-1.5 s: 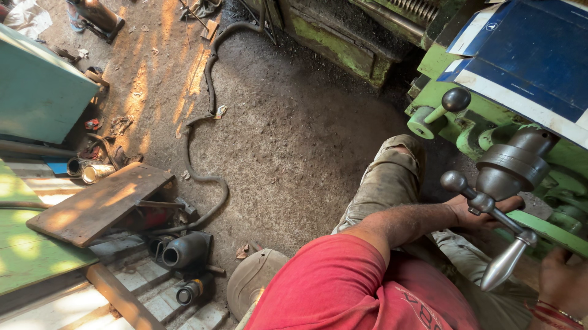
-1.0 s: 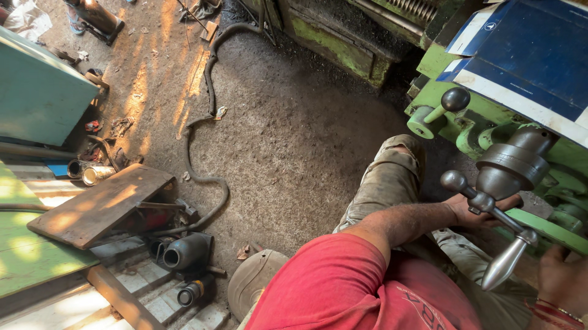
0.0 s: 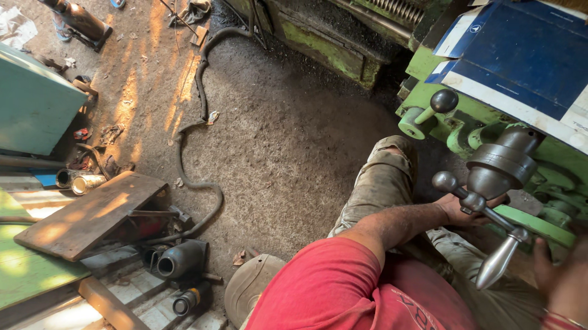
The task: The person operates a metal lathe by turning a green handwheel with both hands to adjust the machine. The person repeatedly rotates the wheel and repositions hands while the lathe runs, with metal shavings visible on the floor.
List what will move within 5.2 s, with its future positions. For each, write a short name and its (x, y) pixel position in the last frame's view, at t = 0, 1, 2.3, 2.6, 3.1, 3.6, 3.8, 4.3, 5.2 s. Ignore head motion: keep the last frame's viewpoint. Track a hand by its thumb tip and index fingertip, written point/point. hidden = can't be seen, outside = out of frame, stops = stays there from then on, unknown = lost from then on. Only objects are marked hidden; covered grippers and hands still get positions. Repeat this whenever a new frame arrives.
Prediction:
green lathe handwheel: (544, 228) (550, 235) outside outside (582, 250) (576, 249) (580, 257) (584, 258) (564, 237)
left hand: (499, 221)/(520, 195) (499, 225)/(513, 203) (526, 240)/(528, 221) (525, 239)/(528, 220) (527, 238)/(532, 220) (521, 236)/(530, 217) (520, 235)/(522, 219) (520, 236)/(520, 218) (510, 232)/(520, 216)
right hand: (544, 249)/(566, 247) (550, 253)/(586, 253) (555, 258)/outside (555, 256)/outside (555, 251)/outside (552, 257)/outside (547, 255)/outside (544, 252)/outside (540, 239)/(579, 238)

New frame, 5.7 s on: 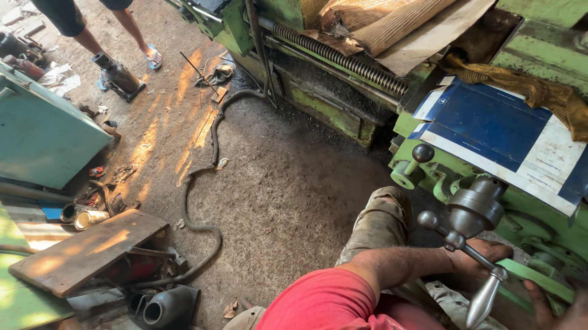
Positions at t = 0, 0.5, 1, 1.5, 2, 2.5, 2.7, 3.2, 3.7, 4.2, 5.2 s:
green lathe handwheel: (547, 282) (546, 284) (543, 285) (546, 291) (557, 302) (551, 306) (554, 305) (542, 287) (540, 284) (536, 281) (540, 299)
left hand: (504, 277)/(508, 260) (506, 274)/(508, 263) (507, 285)/(507, 269) (506, 280)/(508, 263) (491, 275)/(490, 259) (479, 272)/(474, 256) (482, 275)/(484, 259) (497, 276)/(498, 260) (499, 267)/(495, 260) (493, 267)/(497, 258) (475, 271)/(479, 253)
right hand: (522, 281)/(565, 283) (530, 291)/(559, 288) (530, 298)/(557, 301) (518, 296)/(569, 304) (510, 288)/(562, 287) (508, 286)/(557, 287) (507, 286)/(559, 292) (512, 292)/(554, 299) (514, 290)/(554, 293) (517, 293)/(549, 293) (490, 279)/(559, 295)

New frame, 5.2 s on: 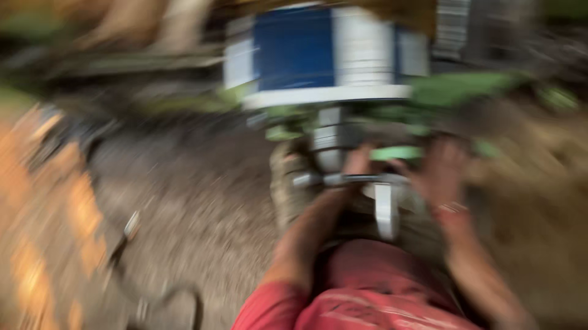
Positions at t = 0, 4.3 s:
green lathe handwheel: (430, 151) (415, 141)
left hand: (383, 160)/(378, 144) (418, 151)/(409, 127)

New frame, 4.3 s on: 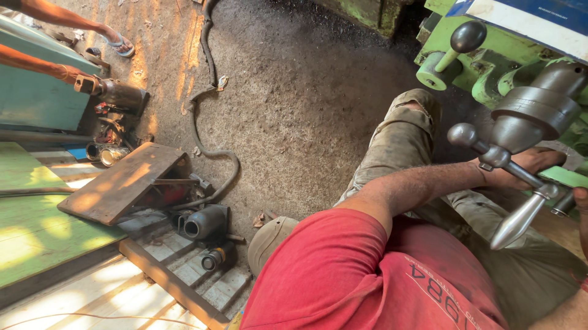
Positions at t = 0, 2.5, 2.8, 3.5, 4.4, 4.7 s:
green lathe handwheel: (574, 180) (542, 171) (565, 179) outside outside outside
left hand: (567, 192)/(581, 160) (552, 184)/(577, 151) (551, 184)/(578, 147) (504, 196)/(536, 160) (557, 201)/(585, 173) (554, 199)/(547, 160)

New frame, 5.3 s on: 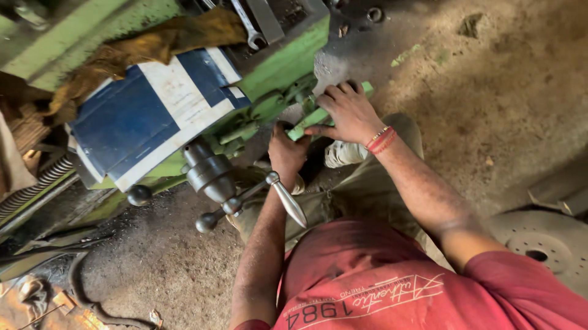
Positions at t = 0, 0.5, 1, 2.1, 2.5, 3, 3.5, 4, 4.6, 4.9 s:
right hand: (309, 134)/(321, 100) (309, 134)/(321, 101) (310, 124)/(319, 96) (308, 130)/(319, 97) (302, 139)/(313, 105) (300, 143)/(315, 107) (299, 143)/(314, 107) stops

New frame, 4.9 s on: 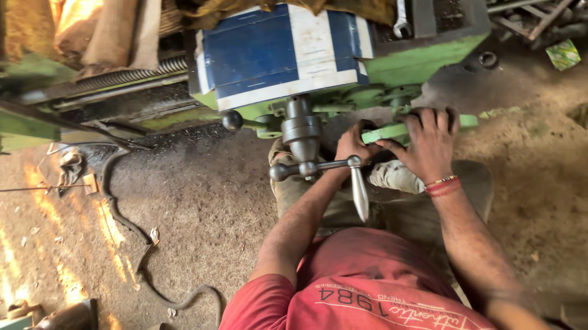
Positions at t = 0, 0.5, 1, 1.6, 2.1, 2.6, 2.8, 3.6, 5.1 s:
right hand: (377, 144)/(405, 120) (376, 145)/(404, 120) (375, 143)/(405, 120) (375, 143)/(405, 120) (373, 143)/(403, 116) (370, 143)/(396, 118) (369, 144)/(394, 121) (365, 148)/(388, 122) (363, 147)/(385, 124)

